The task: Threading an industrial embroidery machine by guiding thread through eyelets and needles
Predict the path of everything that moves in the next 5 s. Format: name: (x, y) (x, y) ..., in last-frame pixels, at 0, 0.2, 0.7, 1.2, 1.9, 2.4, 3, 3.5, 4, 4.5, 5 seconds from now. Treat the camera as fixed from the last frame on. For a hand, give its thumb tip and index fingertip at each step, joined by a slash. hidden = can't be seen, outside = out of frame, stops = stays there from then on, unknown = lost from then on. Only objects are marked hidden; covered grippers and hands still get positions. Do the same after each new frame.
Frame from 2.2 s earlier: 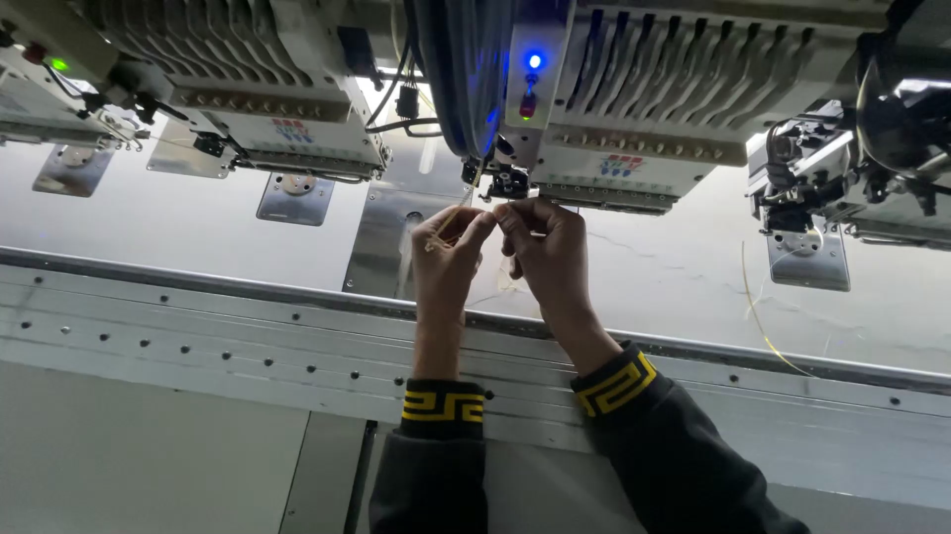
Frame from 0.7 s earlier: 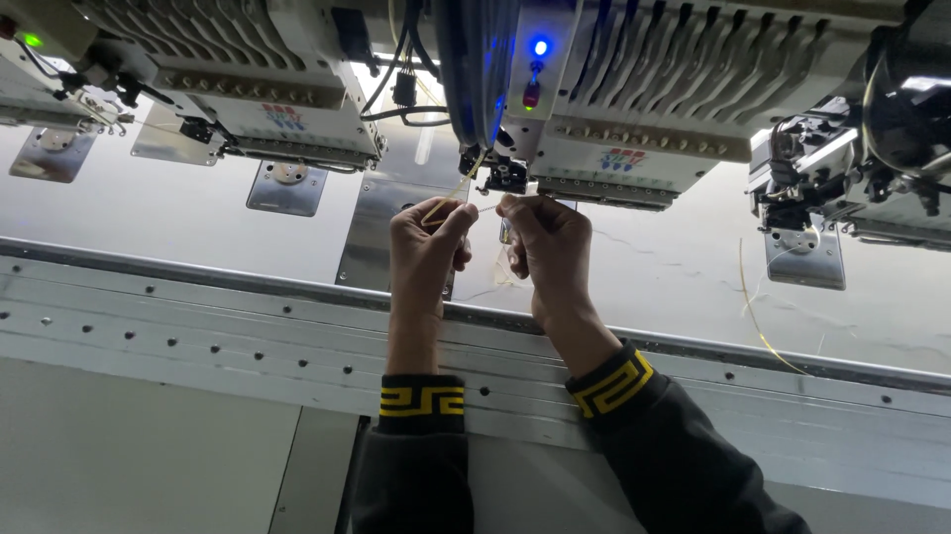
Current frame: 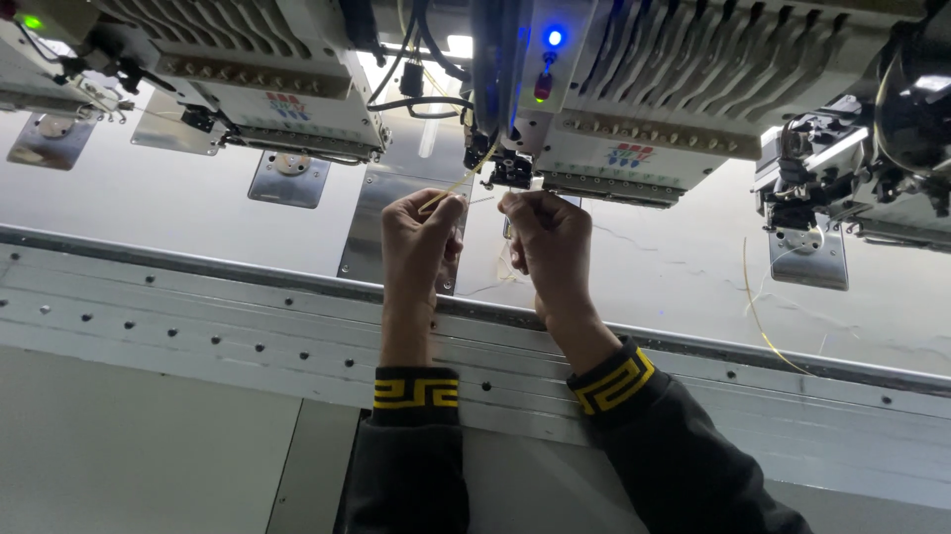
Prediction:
gold sequin strip: (443, 196) (463, 173) (459, 175) (468, 175) stops
left hand: (462, 204)/(466, 209) (451, 196)/(457, 200) (453, 174)/(454, 186) (455, 164)/(456, 181) (448, 175)/(439, 176) (459, 161)/(451, 172) (459, 167)/(453, 174) (463, 171)/(457, 180) (461, 167)/(451, 179) (463, 169)/(458, 179) (468, 174)/(465, 181)
right hand: (505, 195)/(498, 206) (493, 213)/(487, 197) (487, 223)/(478, 185) (488, 227)/(478, 179) stops

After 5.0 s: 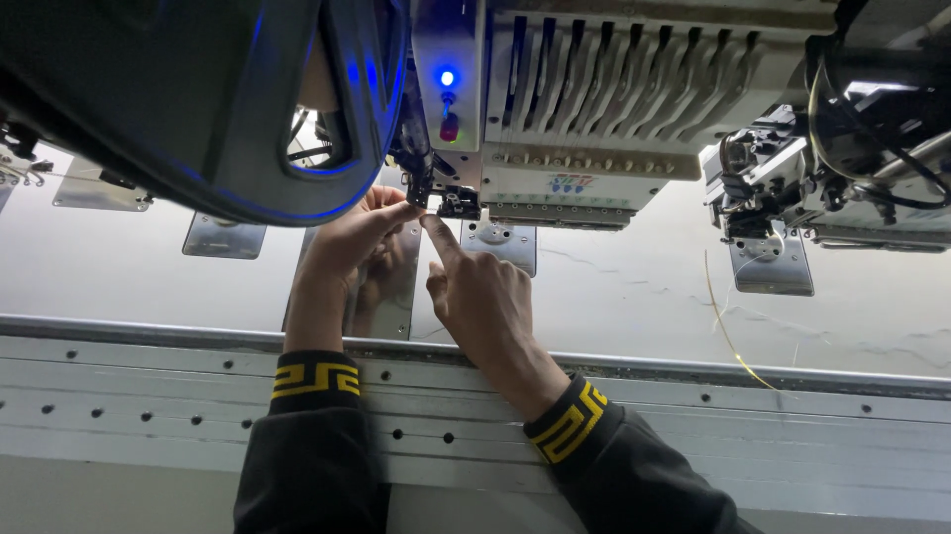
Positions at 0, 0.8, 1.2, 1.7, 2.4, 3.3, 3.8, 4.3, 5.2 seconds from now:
gold sequin strip: (419, 212) hidden hidden hidden hidden (410, 218) (399, 208) (368, 203) (374, 203)
left hand: (418, 209)/(416, 216) (420, 217)/(422, 211) (412, 201)/(408, 202) (411, 199)/(405, 197) (398, 173)/(394, 184) (405, 198)/(412, 218) (404, 190)/(409, 203) (407, 203)/(410, 211) (409, 208)/(412, 209)
right hand: (438, 270)/(426, 211) (423, 285)/(426, 211) stops

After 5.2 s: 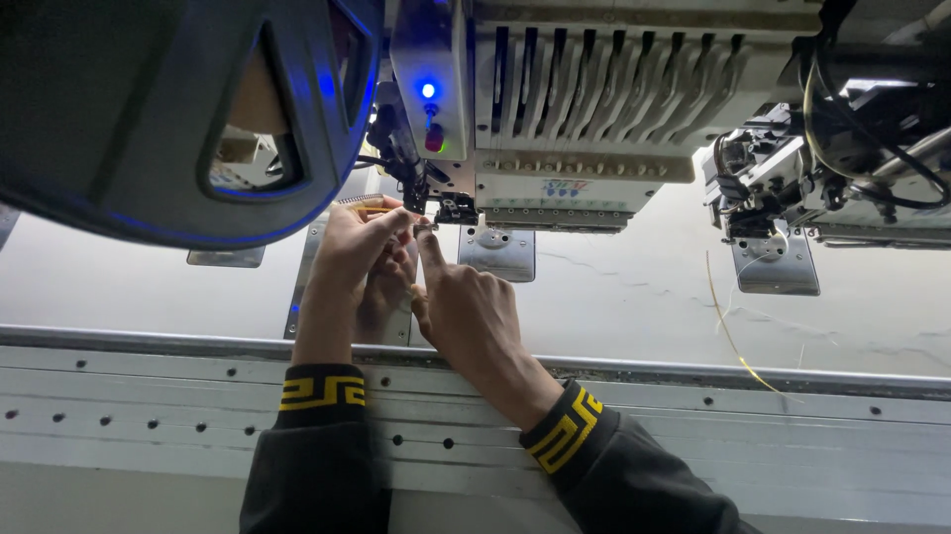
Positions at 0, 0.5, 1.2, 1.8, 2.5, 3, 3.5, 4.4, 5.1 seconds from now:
left hand: (406, 214)/(410, 214) (418, 210)/(419, 216) (424, 215)/(424, 221) (424, 210)/(423, 218) (421, 213)/(422, 222) (426, 213)/(424, 221) (417, 208)/(418, 218) (436, 230)/(430, 252) (468, 229)/(470, 225)
right hand: (417, 290)/(418, 226) (416, 290)/(419, 227) (415, 274)/(463, 210) (406, 276)/(445, 214) (402, 286)/(436, 215) (405, 283)/(446, 219) (367, 314)/(400, 231) (455, 282)/(465, 286) (466, 277)/(474, 283)

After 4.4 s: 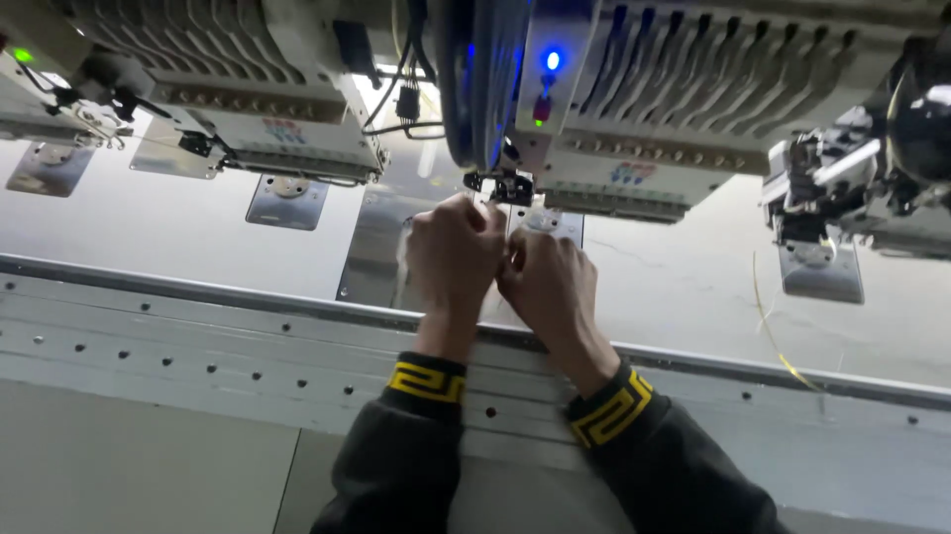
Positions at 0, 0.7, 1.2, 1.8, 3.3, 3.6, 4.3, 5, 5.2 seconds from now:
thin white thread: hidden hidden hidden (568, 231) (573, 241) (581, 241) (588, 237) (596, 248) (595, 254)
left hand: (491, 208)/(483, 229) (521, 210)/(523, 206) (530, 224)/(530, 229) (553, 252)/(564, 256) (540, 241)/(552, 238) (547, 246)/(556, 242) (554, 246)/(561, 236) (565, 243)/(561, 240) (577, 239)/(570, 239)
right hand: (505, 261)/(513, 265) (517, 256)/(522, 263) (530, 257)/(523, 261) (576, 221)/(562, 218) (614, 238)/(625, 222) (636, 233)/(649, 224) (631, 222)/(638, 224) (636, 232)/(630, 240) (623, 260)/(618, 265)

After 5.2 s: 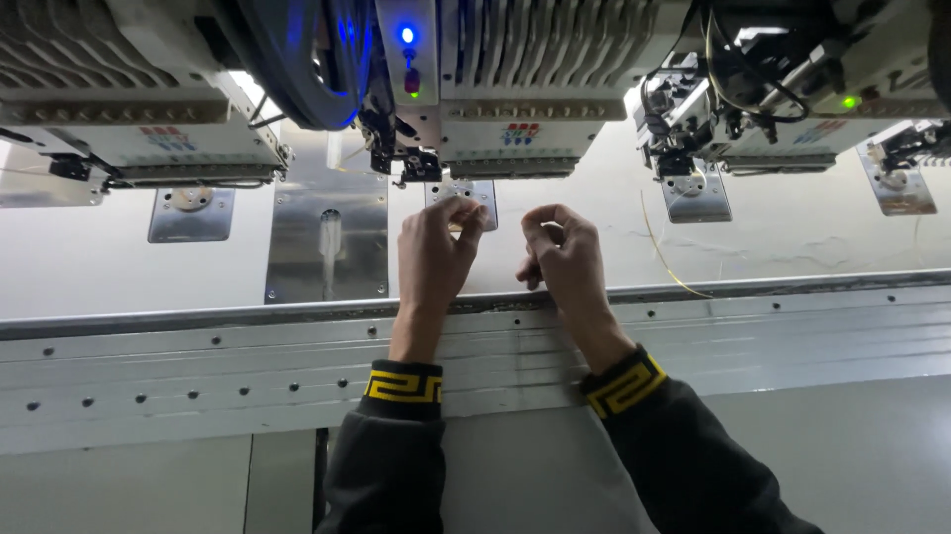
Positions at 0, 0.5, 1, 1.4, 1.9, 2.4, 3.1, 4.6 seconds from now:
thin white thread: (504, 220) (473, 238) (442, 257) (444, 256) (447, 255) (451, 253) (445, 264) (449, 248)
left hand: (485, 209)/(480, 210) (518, 227)/(513, 200) (539, 235)/(552, 216) (533, 210)/(559, 199) (590, 299)/(609, 299) (619, 410)/(631, 425) (537, 228)/(553, 228) (541, 232)/(566, 223)
right hand: (528, 220)/(525, 226) (527, 290)/(527, 288) (538, 296)/(538, 301) (544, 295)/(541, 327) (592, 213)/(570, 256) (549, 254)/(530, 234) (563, 313)/(540, 317) (545, 275)/(542, 293)

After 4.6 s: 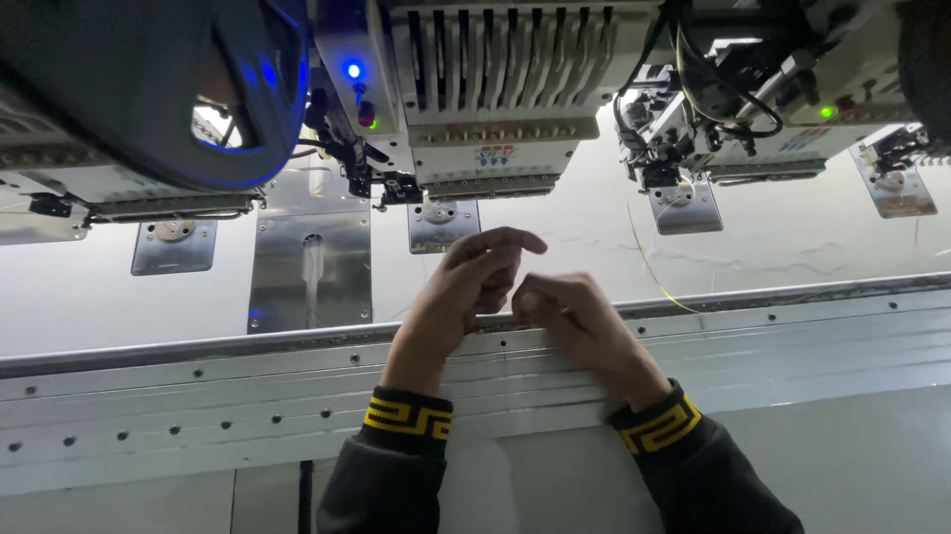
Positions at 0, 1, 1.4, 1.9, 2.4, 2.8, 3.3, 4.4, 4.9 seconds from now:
gold sequin strip: (646, 264) (646, 264) (646, 264) (646, 264) (646, 264) (646, 264) (646, 264) (627, 268) (636, 274)
thin white thread: (422, 273) (422, 280) (422, 278) (495, 239) (486, 242) (480, 237) (474, 235) (475, 230) (479, 237)
left hand: (515, 253)/(541, 242) (533, 287)/(543, 291) (542, 291)/(555, 292) (500, 257)/(505, 261) (469, 250)/(480, 257) (460, 248)/(467, 252) (458, 242)/(465, 240) (467, 221)/(463, 246) (467, 232)/(459, 240)
right hand: (520, 297)/(518, 315) (536, 215)/(516, 212) (540, 204)/(521, 204) (507, 225)/(498, 211) (495, 233)/(495, 228) (489, 238)/(486, 228) (481, 229)/(485, 227) (482, 228)/(495, 240) (475, 240)/(494, 250)

